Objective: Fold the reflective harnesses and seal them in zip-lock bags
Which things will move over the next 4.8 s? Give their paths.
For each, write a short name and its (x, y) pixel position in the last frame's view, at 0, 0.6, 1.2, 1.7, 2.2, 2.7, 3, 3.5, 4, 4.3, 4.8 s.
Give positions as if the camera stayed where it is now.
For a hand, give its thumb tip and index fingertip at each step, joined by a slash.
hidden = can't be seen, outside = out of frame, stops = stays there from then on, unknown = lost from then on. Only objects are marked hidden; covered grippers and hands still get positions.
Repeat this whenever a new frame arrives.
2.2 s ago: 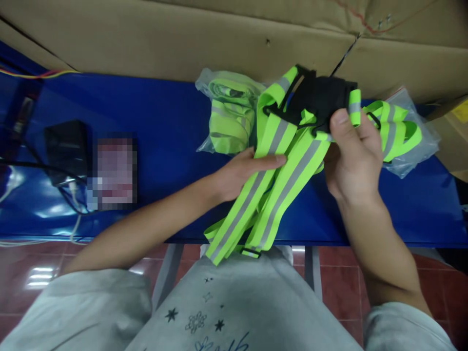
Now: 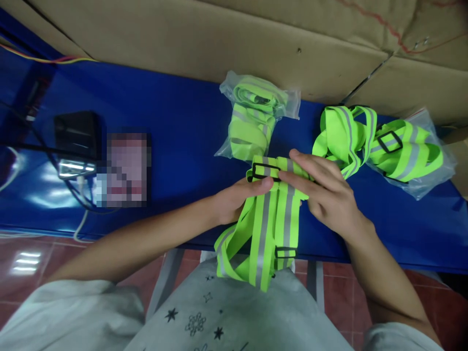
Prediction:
neon green reflective harness: (272, 207) (273, 211) (285, 207) (284, 207) (285, 210) (270, 207) (276, 200) (279, 208) (304, 188) (336, 161) (323, 224)
left hand: (274, 180)/(289, 187) (285, 199)/(291, 186) (295, 218)/(305, 210) (311, 227)/(310, 211) (289, 214)/(303, 211) (286, 180)/(296, 190) (294, 202)/(297, 186) (284, 218)/(292, 200) (278, 202)/(289, 169) (283, 176)/(291, 178) (270, 154)/(268, 166)
right hand: (304, 189)/(283, 175) (287, 188)/(287, 167) (301, 168)/(298, 160) (298, 178)/(302, 162) (294, 183)/(301, 156) (299, 203)/(286, 181) (292, 201)/(294, 157) (292, 205)/(280, 176) (322, 186)/(312, 161) (359, 160)/(351, 142) (348, 230)/(332, 174)

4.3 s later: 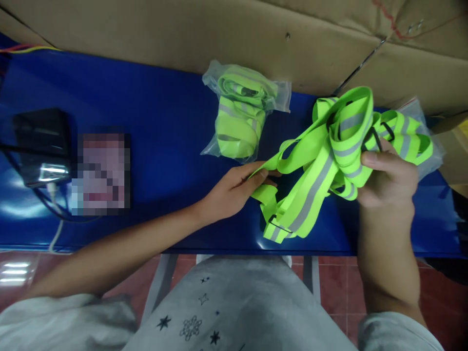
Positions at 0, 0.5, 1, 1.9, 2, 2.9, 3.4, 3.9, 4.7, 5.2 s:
neon green reflective harness: (329, 156) (317, 223) (283, 189) (271, 196) (273, 198) (274, 201) (278, 198) (283, 197) (264, 194) (268, 183)
left hand: (275, 174)/(284, 175) (257, 152)/(256, 165) (285, 207)/(285, 176) (289, 213)/(291, 189) (288, 216)/(291, 192) (286, 216)/(289, 196) (286, 234)/(288, 216) (287, 230)/(290, 222) (281, 205)/(286, 190) (278, 203)/(277, 185)
right hand: (352, 155)/(344, 136) (342, 228)/(325, 171) (284, 195)/(291, 157) (281, 193)/(281, 151) (280, 197)/(277, 159) (276, 200)/(279, 178) (290, 179)/(275, 172) (297, 188)/(280, 169) (284, 192)/(269, 171) (297, 190)/(295, 141)

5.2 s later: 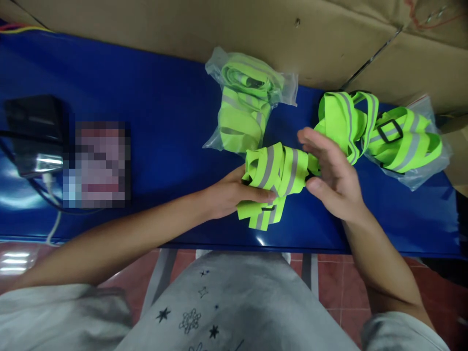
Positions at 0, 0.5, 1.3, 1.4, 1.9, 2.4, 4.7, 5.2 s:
neon green reflective harness: (272, 178) (268, 181) (282, 179) (281, 181) (283, 196) (272, 184) (398, 183) (359, 190)
clear zip-lock bag: hidden hidden hidden hidden hidden hidden (425, 140) (364, 142)
left hand: (282, 200)/(281, 181) (288, 199)/(283, 173) (290, 196)/(288, 176) (289, 195)/(290, 176) (241, 188)/(290, 157) (280, 195)/(275, 155) (283, 206)/(283, 206) (284, 203)/(291, 191)
right hand: (303, 186)/(302, 135) (288, 177)/(282, 144) (284, 180)/(294, 159) (284, 183)/(296, 162) (280, 214)/(275, 211) (299, 199)/(298, 149) (406, 179)/(408, 170) unknown

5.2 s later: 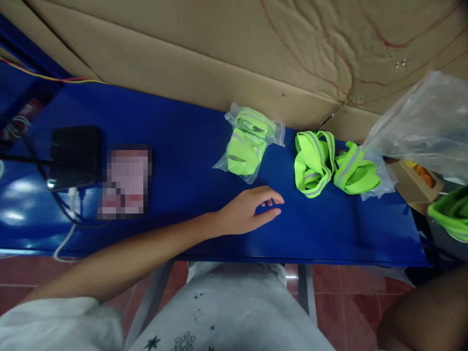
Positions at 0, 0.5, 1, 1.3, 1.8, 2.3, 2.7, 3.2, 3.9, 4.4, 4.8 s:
neon green reflective harness: (335, 204) (290, 209) (299, 226) (290, 230) (286, 237) (287, 246) (333, 218) (303, 227) (304, 232) (312, 236) (301, 198)
clear zip-lock bag: (331, 168) (241, 168) (244, 229) (251, 222) (247, 222) (229, 259) (237, 269) (245, 222) (266, 229) (257, 201) (249, 196)
left hand: (280, 212)/(284, 204) (271, 232)/(276, 161) (284, 208)/(298, 206) (278, 203)/(295, 206) (284, 215)/(292, 196) (283, 234)/(290, 187) (255, 258)/(256, 245) (274, 201)/(255, 201) (270, 231)/(289, 185) (273, 227)/(281, 165) (269, 223)/(290, 177)

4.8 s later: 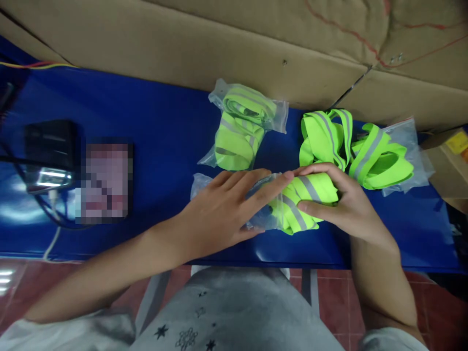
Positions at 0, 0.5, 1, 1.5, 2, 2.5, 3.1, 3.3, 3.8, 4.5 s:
neon green reflective harness: (303, 202) (299, 207) (282, 210) (289, 189) (284, 194) (284, 190) (273, 208) (272, 206) (272, 200) (272, 211)
clear zip-lock bag: (238, 200) (238, 207) (233, 204) (229, 196) (227, 197) (228, 198) (228, 209) (229, 208) (233, 205) (238, 216)
left hand: (264, 228)/(288, 177) (273, 239)/(288, 184) (267, 228)/(280, 181) (272, 222)/(275, 167) (275, 224)/(273, 167) (276, 215)/(266, 160) (271, 236)/(281, 184) (272, 234)/(280, 178) (274, 220)/(290, 170) (283, 214)/(299, 169)
right hand: (296, 205)/(300, 175) (290, 207)/(291, 180) (275, 226)/(274, 175) (282, 188)/(295, 162) (280, 201)/(288, 169) (276, 199)/(289, 171) (268, 213)/(272, 186) (267, 211)/(278, 181) (270, 209)/(277, 190) (268, 253)/(255, 196)

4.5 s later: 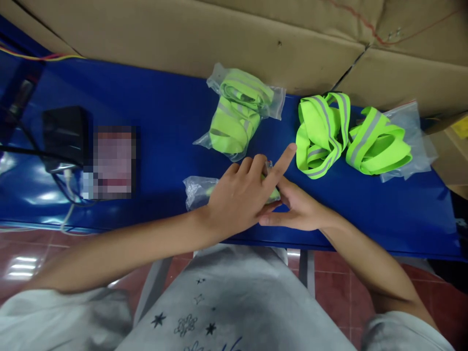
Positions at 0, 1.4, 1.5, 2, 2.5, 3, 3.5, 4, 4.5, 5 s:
neon green reflective harness: (265, 189) (249, 206) (251, 204) (247, 207) (244, 206) (245, 202) (232, 201) (226, 200) (227, 201) (230, 205)
clear zip-lock bag: (233, 192) (248, 199) (253, 196) (253, 197) (250, 194) (250, 191) (241, 190) (237, 189) (237, 190) (239, 194)
left hand: (277, 195)/(291, 148) (247, 171)/(254, 150) (248, 170)/(255, 147) (253, 161)/(263, 183) (252, 170)/(261, 177) (245, 161)/(255, 166) (245, 158)/(250, 175) (242, 154)/(246, 171) (238, 153)/(251, 169) (243, 156)/(252, 177)
right hand: (260, 226)/(249, 175) (281, 183)/(286, 176) (280, 183)/(284, 172) (293, 185)/(293, 198) (284, 189)/(284, 181) (289, 183)/(296, 184) (283, 199)/(277, 187) (285, 193)/(284, 185) (279, 194)/(285, 196) (275, 193)/(280, 194)

